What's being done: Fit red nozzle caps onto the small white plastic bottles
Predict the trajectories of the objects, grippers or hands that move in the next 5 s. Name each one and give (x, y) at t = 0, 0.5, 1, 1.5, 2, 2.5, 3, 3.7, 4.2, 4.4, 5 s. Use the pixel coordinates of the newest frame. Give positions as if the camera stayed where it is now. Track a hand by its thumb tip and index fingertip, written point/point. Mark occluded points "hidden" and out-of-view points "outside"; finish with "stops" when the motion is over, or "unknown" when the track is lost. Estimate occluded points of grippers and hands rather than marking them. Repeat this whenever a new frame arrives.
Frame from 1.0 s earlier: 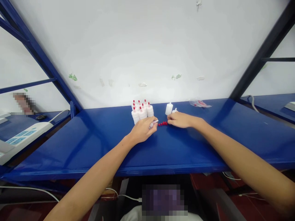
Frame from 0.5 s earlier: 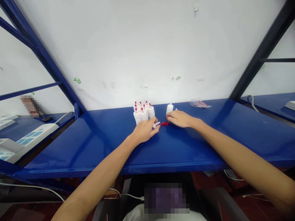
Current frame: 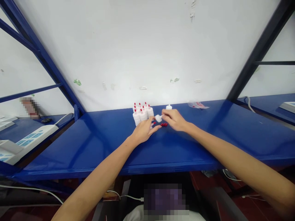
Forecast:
small white plastic bottle: (159, 118) (174, 113) (173, 114) (175, 112) stops
small white plastic bottle: hidden (153, 127) (154, 127) (155, 124) (153, 126) (154, 128) (158, 119) (175, 110) hidden hidden hidden
red nozzle cap: hidden (157, 124) (158, 125) (162, 124) (167, 124) (167, 124) (167, 124) (167, 124) hidden hidden hidden
left hand: (160, 127)/(157, 122) (157, 126)/(155, 128) (160, 128)/(156, 126) (157, 125)/(157, 126) (157, 126)/(157, 127) (159, 127)/(157, 127) (159, 127)/(157, 124) (159, 127)/(156, 132) (159, 129)/(157, 127) (158, 128)/(157, 127) (158, 126)/(158, 125)
right hand: (162, 116)/(166, 120) (177, 107)/(179, 111) (169, 109)/(173, 114) (157, 119)/(163, 124) (168, 123)/(171, 125) (167, 119)/(167, 121) (162, 116)/(165, 120) (176, 106)/(177, 110) (162, 118)/(165, 120) (157, 125)/(161, 126) (159, 116)/(165, 121)

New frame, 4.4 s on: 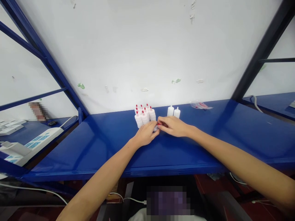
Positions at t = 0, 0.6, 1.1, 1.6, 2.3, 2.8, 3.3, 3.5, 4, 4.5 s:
small white plastic bottle: (144, 119) (144, 119) (144, 119) (144, 119) (146, 120) (150, 125) (152, 129) (153, 128) (154, 124) (156, 127)
red nozzle cap: (159, 123) (165, 124) (169, 124) hidden hidden hidden hidden hidden hidden hidden
red nozzle cap: (143, 112) (143, 112) (143, 112) (143, 112) (143, 112) (149, 115) (153, 122) (154, 119) (158, 120) (160, 123)
left hand: (160, 130)/(159, 128) (160, 127)/(161, 127) (161, 129)/(157, 129) (162, 131)/(158, 129) (146, 114)/(142, 107) (151, 116)/(150, 118) (158, 121)/(156, 122) (159, 120)/(158, 122) (161, 123)/(159, 124) (162, 128)/(159, 128)
right hand: (159, 126)/(163, 127) (161, 118)/(167, 123) (170, 122)/(174, 125) (165, 120)/(168, 125) (183, 101)/(187, 107) (179, 106)/(182, 110) (179, 106)/(183, 110) (179, 106)/(182, 110) (178, 104)/(182, 110) (159, 125)/(164, 129)

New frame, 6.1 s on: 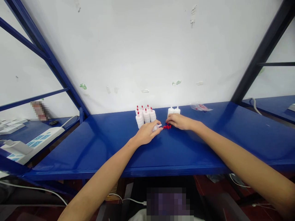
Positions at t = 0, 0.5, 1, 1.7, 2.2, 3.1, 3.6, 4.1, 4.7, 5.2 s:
small white plastic bottle: (156, 128) (156, 128) (156, 128) (155, 128) (156, 128) (162, 118) (171, 118) (171, 119) (171, 120) hidden
red nozzle cap: hidden hidden hidden hidden hidden (157, 123) (156, 124) (158, 125) (165, 126) (170, 127)
left hand: (162, 129)/(162, 126) (162, 128)/(162, 126) (162, 129)/(162, 126) (162, 129)/(161, 127) (162, 129)/(161, 126) (160, 126)/(159, 125) (161, 127)/(156, 131) (158, 129)/(159, 130) (159, 127)/(159, 128) (157, 124)/(157, 131)
right hand: (169, 122)/(166, 125) (169, 123)/(167, 125) (170, 123)/(167, 124) (174, 124)/(167, 125) (170, 125)/(164, 125) (163, 115)/(166, 120) (169, 115)/(173, 118) (157, 126)/(162, 128) (169, 115)/(175, 120) (173, 129)/(174, 129)

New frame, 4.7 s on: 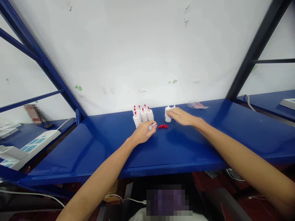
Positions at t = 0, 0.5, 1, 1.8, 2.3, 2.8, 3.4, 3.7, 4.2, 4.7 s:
small white plastic bottle: (151, 127) (152, 126) (151, 126) (168, 117) hidden hidden hidden hidden hidden hidden
small white plastic bottle: hidden hidden hidden (151, 124) (150, 125) (151, 125) (153, 128) (153, 128) (157, 116) (168, 117)
red nozzle cap: hidden hidden hidden (153, 122) (154, 123) (161, 124) (168, 125) hidden hidden hidden
left hand: (156, 126)/(157, 127) (155, 123)/(155, 130) (153, 124)/(155, 125) (152, 123)/(154, 128) (153, 123)/(152, 130) (152, 123)/(153, 128) (155, 126)/(155, 133) (153, 123)/(154, 130) (151, 121)/(154, 125) (151, 121)/(150, 132)
right hand: (166, 114)/(172, 118) (170, 128)/(171, 128) (155, 127)/(158, 129) (168, 115)/(170, 119) (154, 127)/(158, 129) (164, 117)/(170, 121) (170, 126)/(172, 128) (167, 121)/(168, 124) (161, 115)/(162, 118) (169, 112)/(171, 112)

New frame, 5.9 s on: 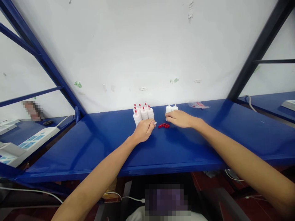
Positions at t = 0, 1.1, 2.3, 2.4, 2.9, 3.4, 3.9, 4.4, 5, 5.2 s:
small white plastic bottle: (153, 125) (153, 125) (168, 114) (168, 115) (169, 114) (169, 114) (169, 114) (169, 114) hidden hidden
small white plastic bottle: hidden hidden (152, 127) (152, 127) (156, 125) (154, 127) (148, 122) (151, 126) (156, 123) (168, 117)
red nozzle cap: hidden hidden (157, 124) (156, 124) (158, 120) (162, 122) (166, 123) (170, 124) hidden hidden
left hand: (154, 122)/(155, 128) (155, 123)/(155, 129) (156, 126)/(157, 129) (157, 126)/(157, 128) (160, 128)/(159, 128) (157, 127)/(156, 129) (153, 123)/(153, 124) (154, 128)/(154, 127) (162, 128)/(159, 120) (158, 125)/(160, 120)
right hand: (167, 119)/(171, 123) (156, 125)/(158, 128) (171, 109)/(171, 109) (171, 108)/(171, 109) (158, 122)/(161, 125) (156, 124)/(160, 128) (165, 116)/(170, 121) (173, 126)/(174, 127) (159, 120)/(163, 124) (167, 115)/(173, 120)

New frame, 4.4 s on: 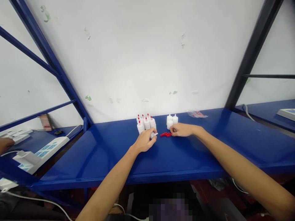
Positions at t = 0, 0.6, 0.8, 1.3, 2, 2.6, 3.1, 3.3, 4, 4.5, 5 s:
small white plastic bottle: (153, 135) (157, 133) (169, 127) (177, 125) (174, 121) stops
small white plastic bottle: (141, 128) (141, 128) (141, 128) (141, 128) (141, 128) (141, 128) (141, 130) (142, 130) (146, 135) stops
left hand: (155, 137)/(156, 136) (163, 137)/(160, 130) (160, 134)/(161, 129) (160, 138)/(164, 133) (157, 134)/(160, 132) (137, 123)/(137, 121) (142, 125)/(140, 122) (141, 124)/(140, 124) (149, 130)/(149, 131) (152, 129)/(153, 131) (152, 129)/(153, 130)
right hand: (174, 135)/(174, 136) (160, 130)/(164, 133) (167, 125)/(173, 129) (175, 127)/(177, 126) (164, 133)/(160, 132) (163, 134)/(161, 137) (165, 133)/(162, 136) (166, 132)/(164, 136) (165, 130)/(162, 132) stops

